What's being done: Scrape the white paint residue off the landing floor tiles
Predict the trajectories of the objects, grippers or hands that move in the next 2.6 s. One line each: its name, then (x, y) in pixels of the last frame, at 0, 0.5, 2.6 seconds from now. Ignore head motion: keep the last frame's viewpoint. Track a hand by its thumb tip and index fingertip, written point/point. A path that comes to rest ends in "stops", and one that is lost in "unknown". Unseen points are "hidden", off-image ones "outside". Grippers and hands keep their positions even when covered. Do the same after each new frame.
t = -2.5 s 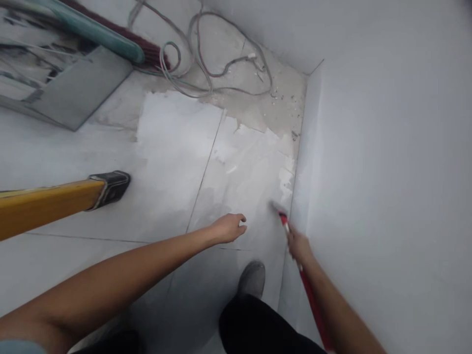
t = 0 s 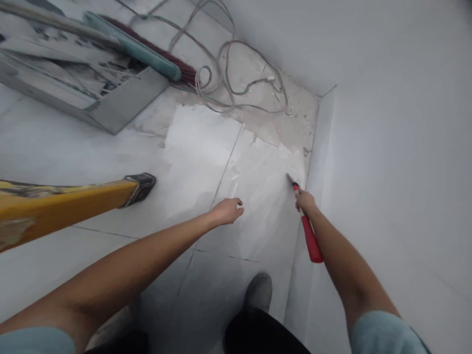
red-handled floor scraper: (304, 216) (275, 240) (311, 227)
left hand: (242, 208)/(241, 205) (227, 184)/(229, 183) (304, 217)/(300, 212)
right hand: (296, 196)/(295, 195) (259, 213)/(259, 201) unknown

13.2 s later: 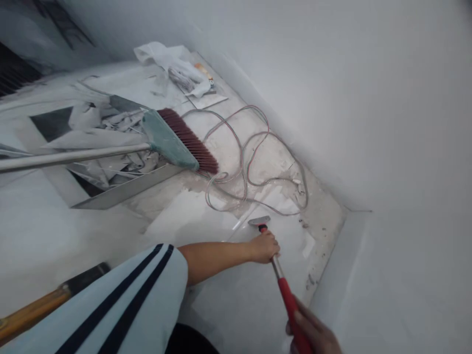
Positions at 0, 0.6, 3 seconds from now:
red-handled floor scraper: (281, 278) (308, 226) (262, 320)
left hand: (280, 252)/(274, 249) (300, 217)/(295, 216) (256, 294)/(252, 289)
right hand: (296, 298)/(291, 291) (330, 239)/(328, 244) unknown

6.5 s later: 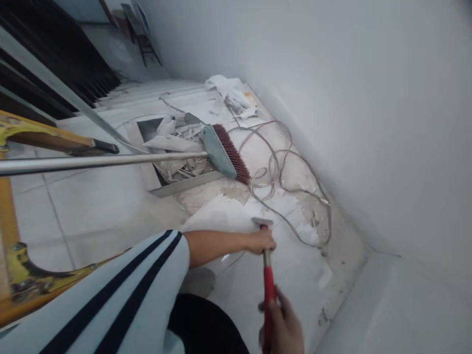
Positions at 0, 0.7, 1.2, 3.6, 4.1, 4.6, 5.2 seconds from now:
red-handled floor scraper: (268, 268) (259, 237) (247, 267) outside outside outside outside
left hand: (266, 248)/(268, 250) (256, 229)/(254, 229) (244, 244)/(245, 245) outside outside outside outside
right hand: (272, 273)/(274, 268) (267, 241)/(267, 235) (248, 280)/(250, 267) unknown

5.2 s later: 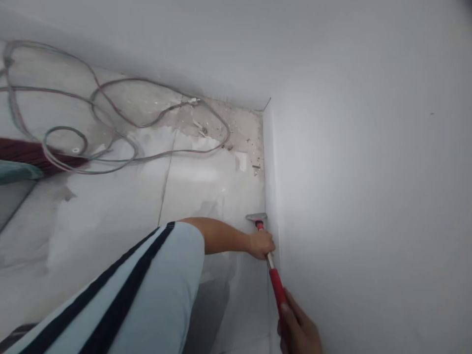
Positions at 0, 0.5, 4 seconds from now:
red-handled floor scraper: (273, 269) (278, 223) (239, 136)
left hand: (268, 253)/(267, 248) (268, 213)/(268, 209) (238, 138)/(239, 137)
right hand: (282, 294)/(282, 288) (286, 233)/(287, 235) (244, 129)/(247, 137)

